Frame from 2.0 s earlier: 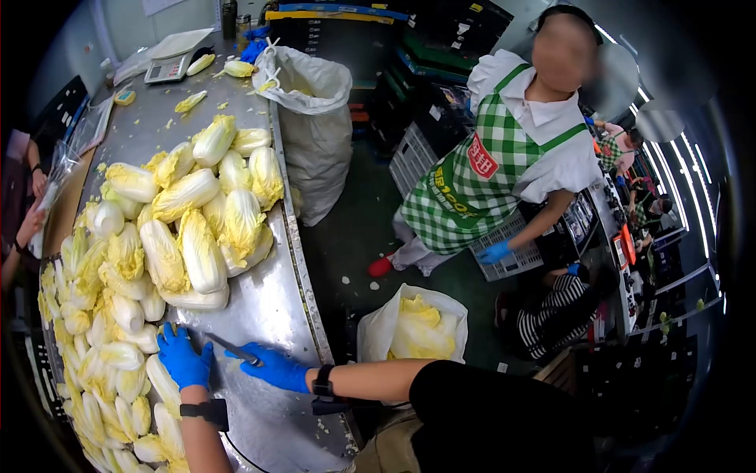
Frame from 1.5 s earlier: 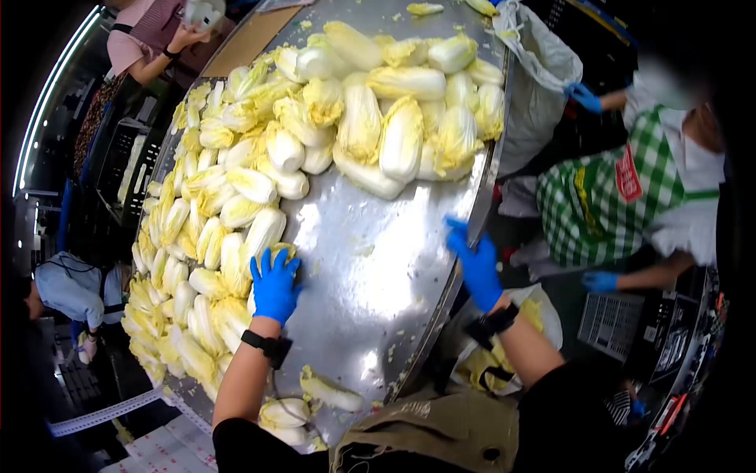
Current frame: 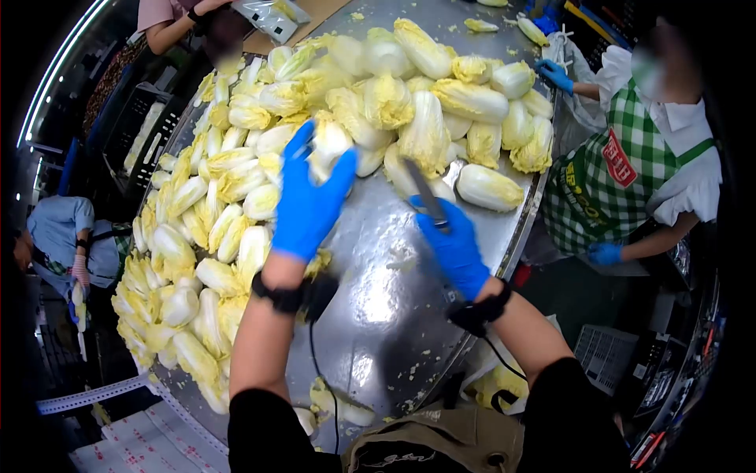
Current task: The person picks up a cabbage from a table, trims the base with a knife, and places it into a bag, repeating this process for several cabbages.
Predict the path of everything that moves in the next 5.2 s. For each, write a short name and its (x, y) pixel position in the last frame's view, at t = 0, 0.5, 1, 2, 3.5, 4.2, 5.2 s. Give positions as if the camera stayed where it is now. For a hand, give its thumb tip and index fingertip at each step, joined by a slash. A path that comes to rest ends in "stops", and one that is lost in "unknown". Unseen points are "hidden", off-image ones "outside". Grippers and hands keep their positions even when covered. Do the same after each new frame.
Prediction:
wooden-handled knife: (428, 199) (416, 286) (464, 320) stops
loose-leafed pale cabbage: hidden hidden hidden hidden (397, 255) (397, 255) (397, 296)
large white cabbage: (357, 118) (380, 119) (237, 350) hidden hidden hidden hidden
left hand: (346, 160)/(306, 130) (384, 118)/(369, 104) (220, 371)/(222, 353) (429, 197)/(451, 178) (364, 183)/(338, 179) (356, 230)/(310, 226) (390, 162)/(358, 131)
right hand: (414, 224)/(415, 203) (435, 292)/(438, 268) (405, 132)/(437, 105) (488, 205)/(489, 161) (374, 189)/(384, 156) (361, 230)/(352, 218) (390, 297)/(411, 247)

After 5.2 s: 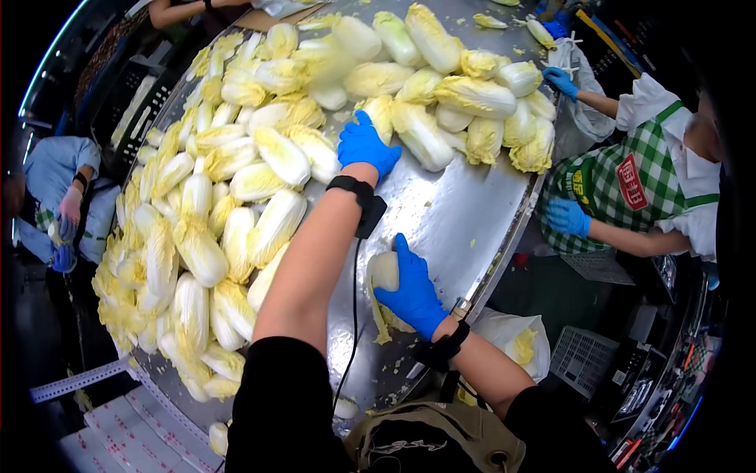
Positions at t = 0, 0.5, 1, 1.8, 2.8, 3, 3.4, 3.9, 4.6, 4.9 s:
long yellow-white cabbage: (475, 96) (475, 96) (475, 96) (475, 96) (475, 96) (475, 96) (475, 96) (392, 217) (387, 223) (387, 223)
yellow-white cabbage: (422, 136) (422, 136) (414, 127) hidden (346, 259) stops
loose-leafed pale cabbage: (387, 287) (300, 333) (304, 337) stops
plump greenish-white cabbage: (418, 89) (418, 89) (418, 89) (418, 89) (418, 89) (418, 89) (418, 89) (431, 93) (192, 315) hidden
yellow-white cabbage: (483, 140) (483, 140) (483, 140) (483, 140) (483, 140) (483, 140) (483, 140) (483, 140) (469, 152) (239, 245)
left hand: (388, 148)/(357, 114) (252, 340)/(229, 304) (241, 361)/(222, 337) (404, 35)/(377, 12) (271, 363)/(266, 313) (246, 386)/(226, 339) (376, 83)/(380, 56) (434, 112)/(432, 75) (181, 319)/(175, 272) (158, 345)/(133, 333)
right hand: (379, 288)/(404, 237) (298, 323)/(317, 287) (416, 165)/(432, 119) (462, 119)/(469, 85) (475, 78)/(458, 44) (468, 68)/(464, 42) (325, 303)/(292, 285) (440, 228)/(429, 213) (462, 155)/(473, 132) (262, 271)/(260, 215)

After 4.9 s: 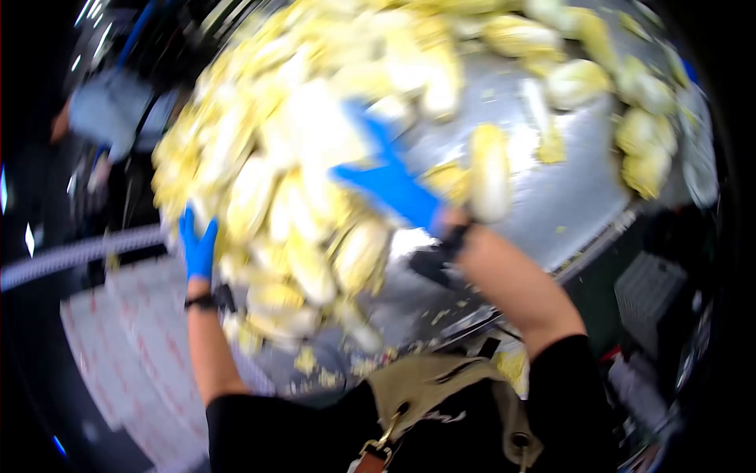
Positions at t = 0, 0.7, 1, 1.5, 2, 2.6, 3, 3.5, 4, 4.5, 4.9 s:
pale green cabbage: (638, 132) (638, 132) (638, 132) (638, 132) (594, 137) (482, 275) stops
tapered yellow cabbage: hidden hidden hidden (665, 114) (665, 114) (655, 115) (517, 219) stops
yellow-white cabbage: (578, 84) (600, 88) (591, 99) hidden hidden hidden hidden hidden hidden hidden hidden
small greenish cabbage: hidden (632, 77) (611, 116) hidden hidden hidden hidden hidden hidden hidden hidden
short green-yellow cabbage: hidden hidden hidden (634, 76) (634, 76) (634, 76) (634, 76) (594, 107) (577, 209) stops
large pale green cabbage: outside outside outside outside outside (496, 4) hidden hidden hidden hidden hidden
yellow-white cabbage: hidden hidden hidden (611, 37) (611, 37) (611, 37) (611, 37) (611, 37) (611, 37) (578, 139) (578, 156)
yellow-white cabbage: hidden hidden hidden hidden (580, 16) (580, 16) (580, 16) (580, 16) (574, 17) (545, 76) (553, 85)
long yellow-white cabbage: (522, 37) (522, 37) (522, 37) (522, 37) (522, 37) (522, 37) (522, 37) (522, 37) (539, 150) (528, 173) (528, 173)
large leafy cabbage: hidden hidden hidden hidden hidden hidden hidden hidden (475, 18) (499, 30) (422, 39)
left hand: (205, 221)/(181, 205) (603, 101)/(590, 60) (561, 128)/(553, 77) (196, 188)/(182, 184) (557, 1)/outside (528, 102)/(554, 83) outside outside (551, 134)/(551, 109) (513, 54)/(507, 28) (544, 87)/(531, 54)
right hand: (350, 171)/(365, 112) (649, 99)/(644, 70) (605, 126)/(622, 88) (350, 147)/(328, 93) (578, 147)/(599, 114) (654, 96)/(666, 94) (568, 124)/(581, 96) (594, 86)/(601, 72) (578, 22)/(588, 17) (558, 109)/(562, 73) (598, 169)/(598, 156)

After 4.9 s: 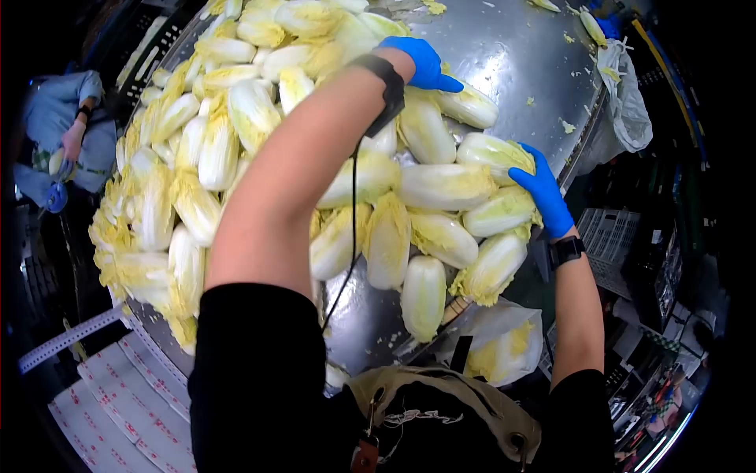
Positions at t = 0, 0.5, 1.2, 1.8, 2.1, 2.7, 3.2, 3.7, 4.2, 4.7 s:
wooden-handled knife: (452, 311) (452, 311) (452, 311) (452, 311) (452, 311) (431, 324) (526, 352) (534, 401) (502, 417) (495, 415)
leafy pale yellow cabbage: (493, 267) (493, 267) (493, 267) (494, 307) (396, 402) (384, 407) (421, 375) (473, 397) (481, 409) (472, 407)
yellow-white cabbage: (494, 156) (533, 124) hidden hidden hidden hidden hidden hidden hidden hidden
large leafy cabbage: (310, 81) (191, 163) hidden hidden hidden hidden hidden hidden hidden hidden
left hand: (447, 94)/(431, 62) (177, 187)/(148, 166) (161, 285)/(157, 265) (406, 357)/(419, 343) (364, 408)/(404, 385) (382, 461)/(399, 415) (418, 399)/(444, 360) (498, 428)/(506, 395) (500, 439)/(512, 418) (490, 435)/(498, 409)
right hand: (518, 162)/(516, 147) (556, 140)/(550, 128) (442, 246)/(423, 205) (511, 332)/(491, 326) (430, 414)/(403, 421) (449, 330)/(440, 324) (519, 387)/(523, 371) (531, 420)/(524, 415) (513, 436)/(519, 432) (507, 430)/(512, 429)

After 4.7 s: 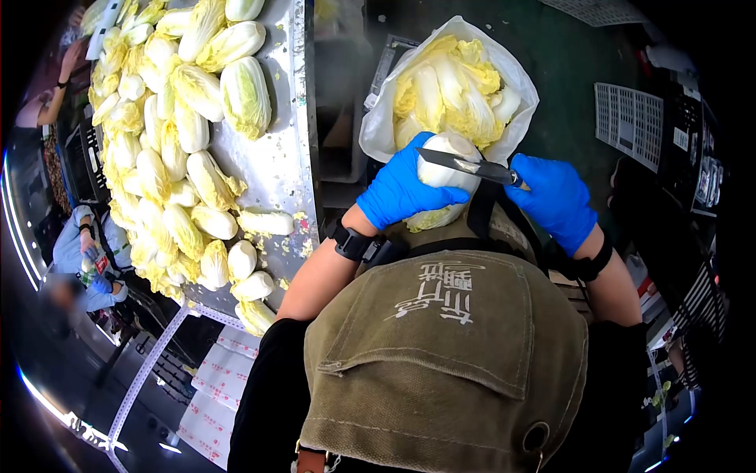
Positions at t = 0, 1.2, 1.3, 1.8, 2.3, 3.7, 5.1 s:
wooden-handled knife: (475, 168) (518, 99) (523, 95) (478, 104) (498, 94) hidden (500, 60)
leafy pale yellow cabbage: (444, 177) (447, 159) (434, 142) (434, 173) (378, 187) (408, 152) (376, 146)
left hand: (465, 200)/(454, 149) (455, 148)/(454, 114) (436, 124)/(437, 99) (407, 145)/(421, 114) (374, 156)/(402, 138) (428, 161)/(412, 114) (379, 127)/(390, 98)
right hand: (510, 184)/(521, 179) (482, 139)/(496, 130) (493, 119)/(508, 119) (448, 165)/(459, 131) (471, 137)/(485, 118) (479, 106)/(485, 82) (489, 100)/(499, 83)

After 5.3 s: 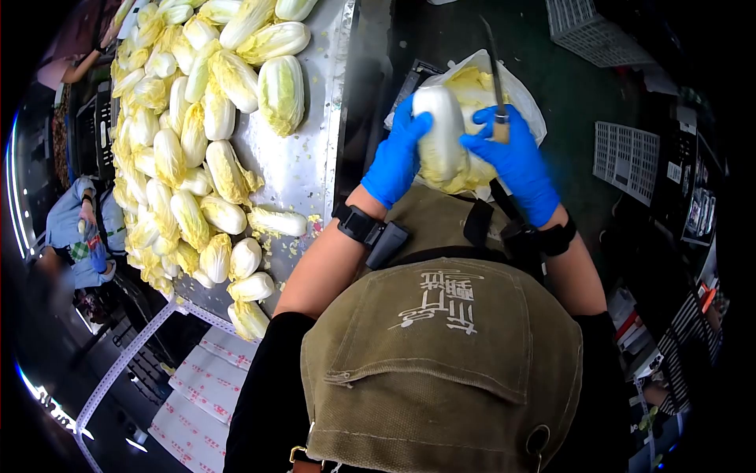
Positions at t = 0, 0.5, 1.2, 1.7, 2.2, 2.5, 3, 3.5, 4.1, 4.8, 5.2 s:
wooden-handled knife: (496, 89) (495, 91) (499, 105) (501, 78) (479, 100) (484, 102) (483, 118) (461, 164) (458, 175) (496, 188) (457, 173)
leafy pale yellow cabbage: (438, 135) (445, 139) (418, 150) (437, 156) (449, 145) (449, 151) (422, 157) (443, 172) (441, 180) (434, 182) (442, 175)
left hand: (428, 119)/(430, 98) (448, 119)/(445, 99) (426, 131)/(435, 121) (423, 117)/(451, 125) (440, 118)/(446, 104) (459, 139)/(459, 115) (444, 161)/(444, 131) (465, 186)/(467, 151) (463, 197)/(463, 167) (454, 206)/(458, 170) (460, 199)/(465, 159)
right hand: (464, 140)/(483, 117) (462, 143)/(475, 120) (486, 138)/(492, 132) (472, 127)/(478, 112) (457, 146)/(475, 124) (466, 155)/(476, 129) (500, 155)/(509, 136) (501, 186)/(507, 177) (491, 197)/(496, 191) (510, 214)/(513, 213) (494, 201)/(499, 197)

